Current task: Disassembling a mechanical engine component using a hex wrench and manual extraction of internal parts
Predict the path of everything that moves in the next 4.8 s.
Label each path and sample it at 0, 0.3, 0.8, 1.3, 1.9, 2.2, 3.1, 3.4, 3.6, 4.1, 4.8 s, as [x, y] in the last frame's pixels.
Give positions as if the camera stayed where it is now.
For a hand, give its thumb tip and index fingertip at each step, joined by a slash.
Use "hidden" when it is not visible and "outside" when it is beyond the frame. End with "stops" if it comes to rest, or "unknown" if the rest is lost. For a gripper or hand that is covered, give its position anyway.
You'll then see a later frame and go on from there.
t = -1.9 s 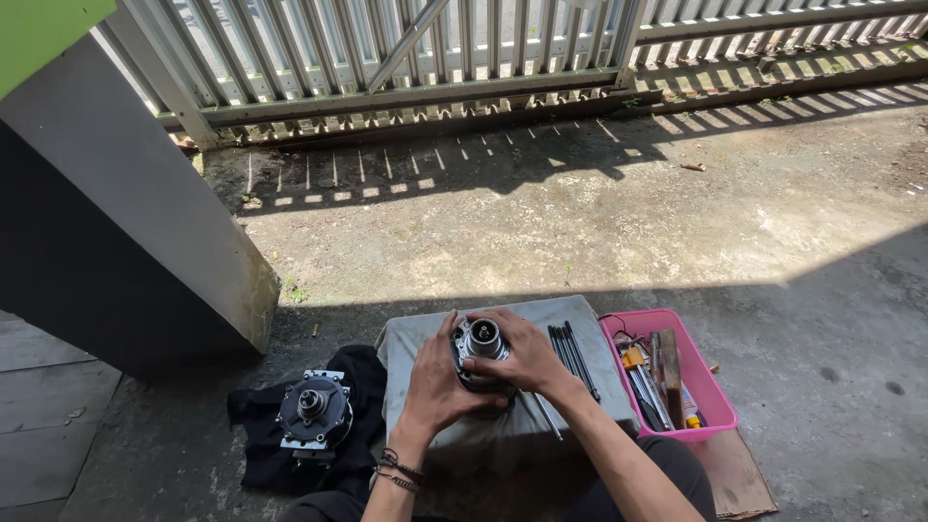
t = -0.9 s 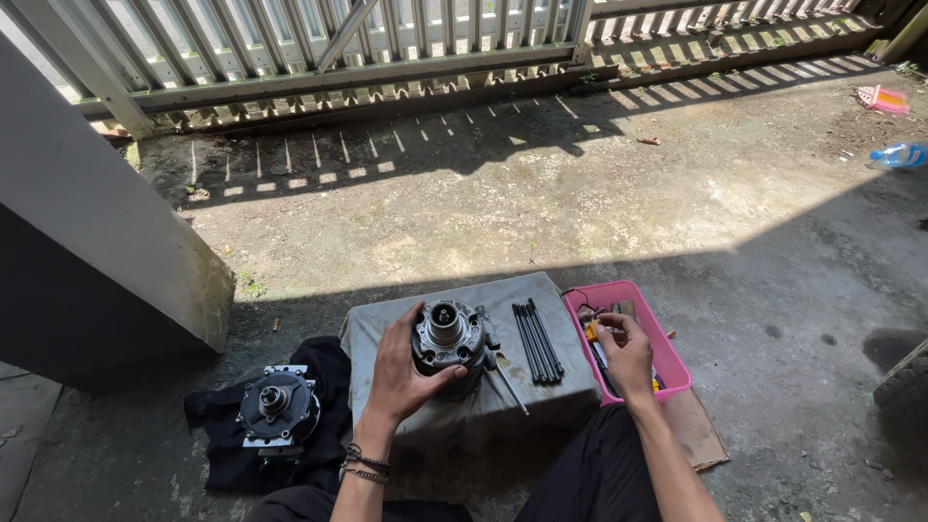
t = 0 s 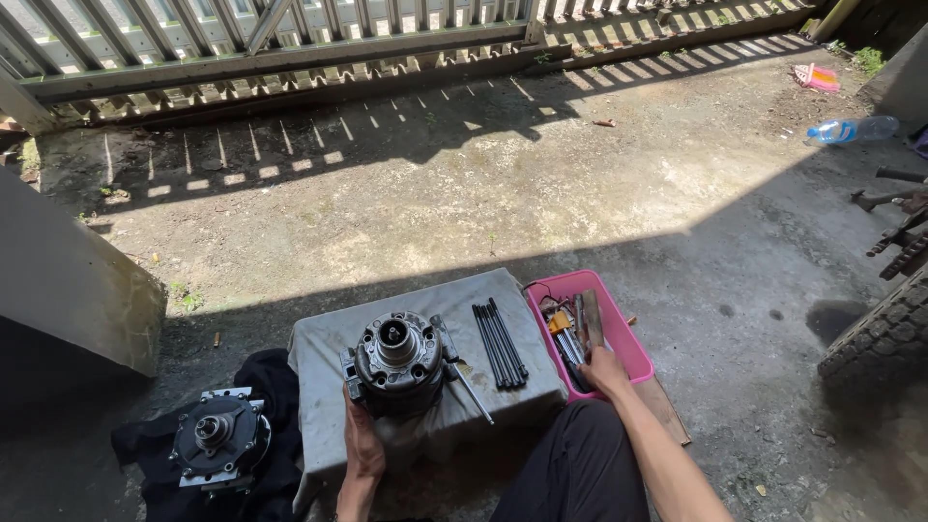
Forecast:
hex key set in yellow holder: [561, 328] [561, 328] [561, 328] [560, 324] [571, 304] [579, 285] [529, 330] [537, 336] [540, 333] [550, 335] [567, 329]
large L-shaped hex wrench: hidden hidden hidden hidden hidden hidden [551, 293] [550, 301] [553, 297] [577, 314] [668, 305]
left hand: [351, 407]/[362, 362] [344, 408]/[358, 363] [346, 404]/[361, 363] [344, 406]/[363, 367] [336, 410]/[347, 369] [424, 475]/[407, 464] [546, 345]/[551, 349] [554, 353]/[557, 363] [556, 353]/[554, 376] [556, 355]/[555, 376] [570, 354]/[568, 366]
right hand: [581, 368]/[590, 363] [576, 371]/[590, 360] [575, 368]/[587, 363] [585, 349]/[594, 343] [596, 337]/[599, 334] [601, 330]/[600, 324] [563, 304]/[571, 277] [553, 305]/[544, 301] [556, 297]/[548, 298] [554, 288]/[563, 317] [668, 240]/[675, 275]

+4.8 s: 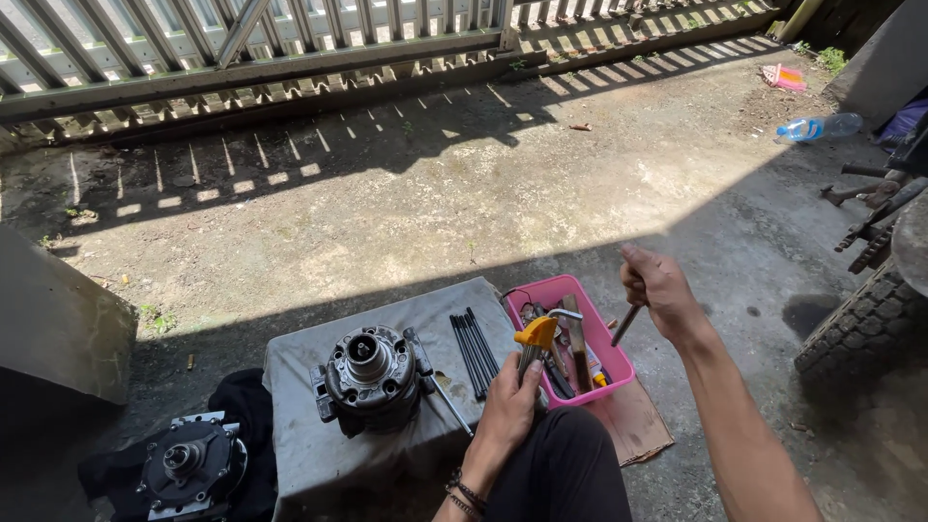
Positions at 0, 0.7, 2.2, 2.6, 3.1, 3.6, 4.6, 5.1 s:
grey metal compressor body: [371, 377] [371, 377] [371, 377] [371, 377] [371, 377] [371, 377] [376, 388] [349, 402]
hex key set in yellow holder: [535, 339] [557, 316] [541, 350] stops
large L-shaped hex wrench: [631, 312] [598, 390] [575, 344] [529, 409] [482, 401] [501, 408] [473, 406] [449, 412]
left hand: [536, 365]/[536, 377] [540, 343]/[577, 339] [457, 492]/[466, 469] [528, 462]/[528, 432] [486, 485]/[482, 454] [390, 419]/[328, 375] [389, 360]/[355, 341] [328, 389]/[314, 354]
right hand: [628, 247]/[636, 282] [545, 344]/[554, 342] [552, 331]/[568, 352] [516, 359]/[505, 363] [483, 439]/[463, 443] [514, 439]/[495, 442] [488, 440]/[466, 445] [467, 447]/[444, 454]

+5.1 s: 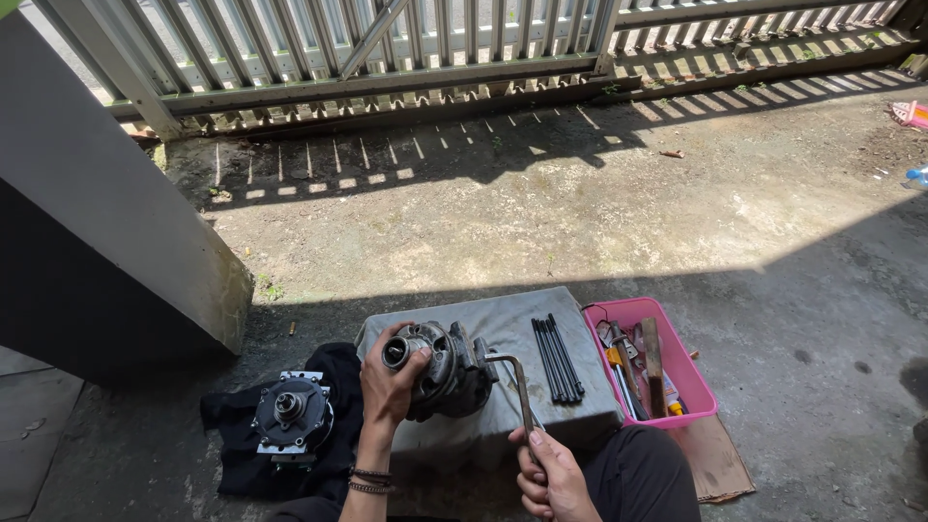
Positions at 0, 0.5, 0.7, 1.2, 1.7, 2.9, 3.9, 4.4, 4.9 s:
grey metal compressor body: [439, 370] [427, 370] [429, 371] [424, 369] [431, 370] [444, 365] [463, 363] stops
large L-shaped hex wrench: [523, 399] [513, 349] [503, 341] [488, 318] [474, 305] [481, 305] [496, 365] [493, 413] [486, 419]
left hand: [428, 352]/[412, 323] [388, 358]/[392, 329] [394, 358]/[398, 328] [394, 359]/[399, 329] [381, 368]/[395, 337] [392, 371]/[401, 343] [389, 370]/[412, 352] [391, 377]/[411, 358] [392, 378]/[411, 359]
right hand: [538, 435]/[515, 437] [498, 377]/[506, 387] [484, 365]/[492, 376] [466, 355]/[480, 362] [461, 354]/[476, 350] [468, 352]/[485, 347] [503, 401]/[494, 412] [497, 452]/[483, 461] [489, 457]/[477, 467]

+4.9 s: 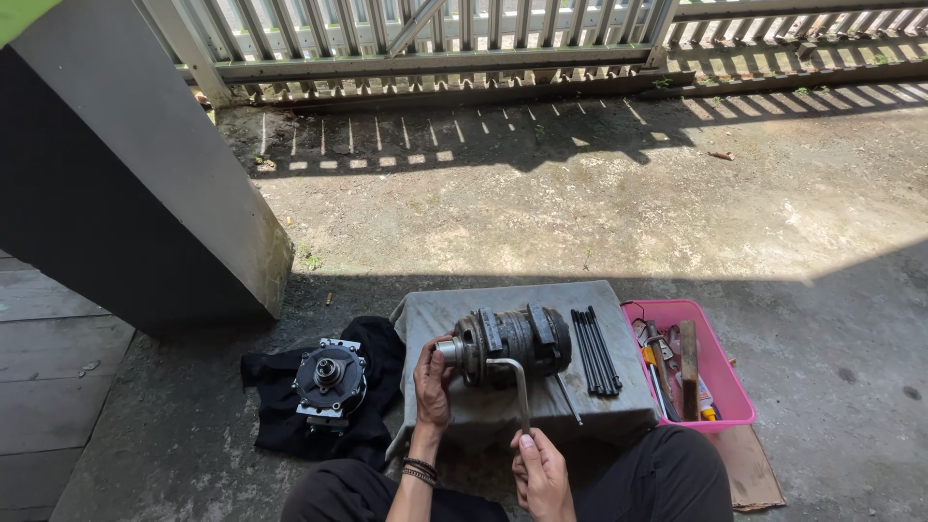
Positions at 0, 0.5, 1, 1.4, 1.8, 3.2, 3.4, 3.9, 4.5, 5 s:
large L-shaped hex wrench: [523, 402] [535, 402] [531, 409] [539, 404] [528, 405] [496, 298] [498, 295] [505, 274] [489, 307] [489, 295]
right hand: [525, 438]/[512, 447] [530, 442]/[515, 447] [521, 448]/[508, 449] [527, 445]/[515, 449] [520, 443]/[507, 449] [513, 310]/[511, 328] [514, 303]/[507, 321] [517, 292]/[510, 306] [504, 317]/[510, 329] [500, 311]/[505, 324]

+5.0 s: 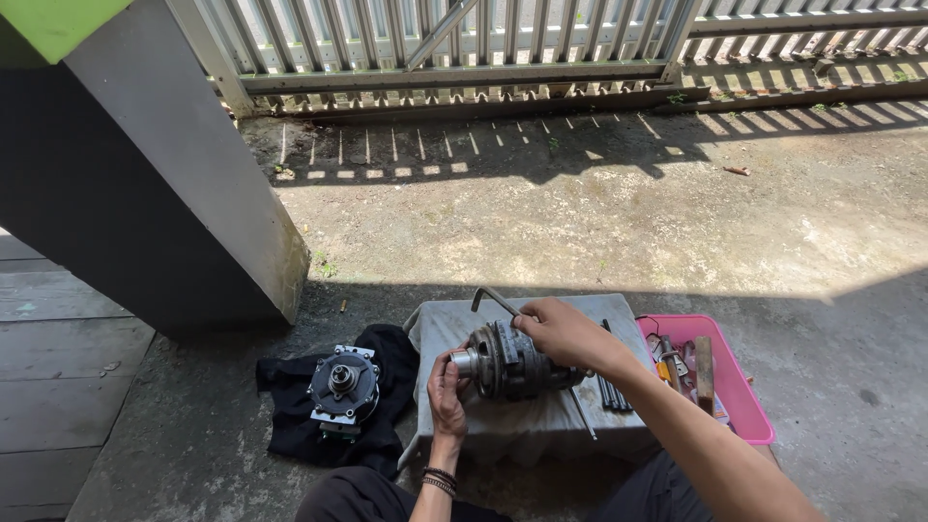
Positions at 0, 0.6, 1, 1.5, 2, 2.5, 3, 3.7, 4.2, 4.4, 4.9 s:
large L-shaped hex wrench: [506, 304] [515, 287] [520, 283] [529, 312] [541, 353] [545, 354] [541, 368] [526, 375] [533, 377] [519, 384] [516, 376]
right hand: [517, 321]/[521, 334] [524, 303]/[526, 318] [528, 301]/[527, 313] [544, 334]/[534, 338] [546, 389]/[531, 378] [544, 398]/[533, 380] [540, 408]/[529, 393] [526, 413]/[513, 404] [528, 417]/[517, 404] [520, 419]/[511, 416] [518, 417]/[504, 415]

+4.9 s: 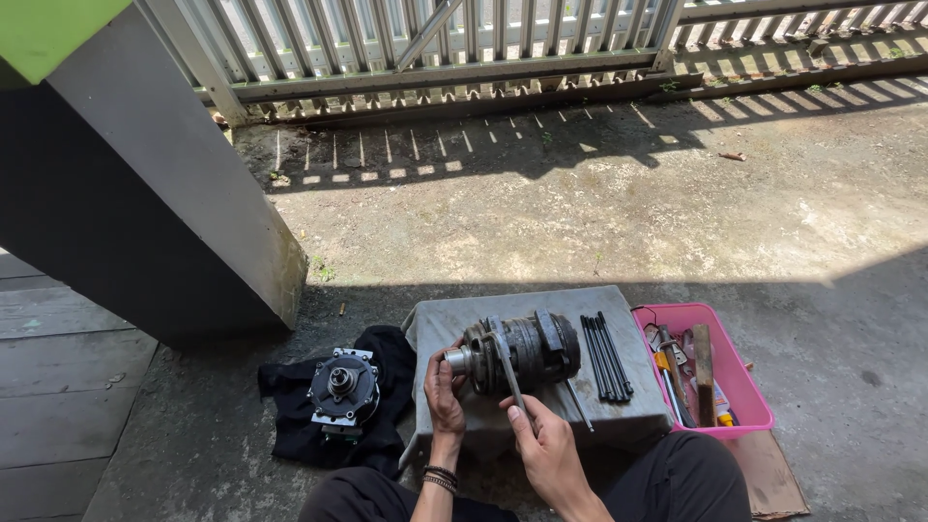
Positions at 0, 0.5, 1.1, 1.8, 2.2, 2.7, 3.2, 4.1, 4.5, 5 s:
large L-shaped hex wrench: [509, 373] [510, 376] [545, 424] [529, 414] [544, 413] [511, 415] [518, 413] [535, 412] [545, 400] [515, 335]
left hand: [444, 363]/[460, 346] [443, 363]/[460, 347] [468, 368]/[460, 339] stops
right hand: [512, 413]/[498, 411] [510, 417]/[498, 413] [549, 465]/[530, 451] [536, 447]/[508, 449] [542, 452]/[514, 446] [510, 455]/[490, 457] [513, 454]/[495, 454] [528, 454]/[507, 453] [543, 440]/[519, 441] [523, 348]/[507, 366]

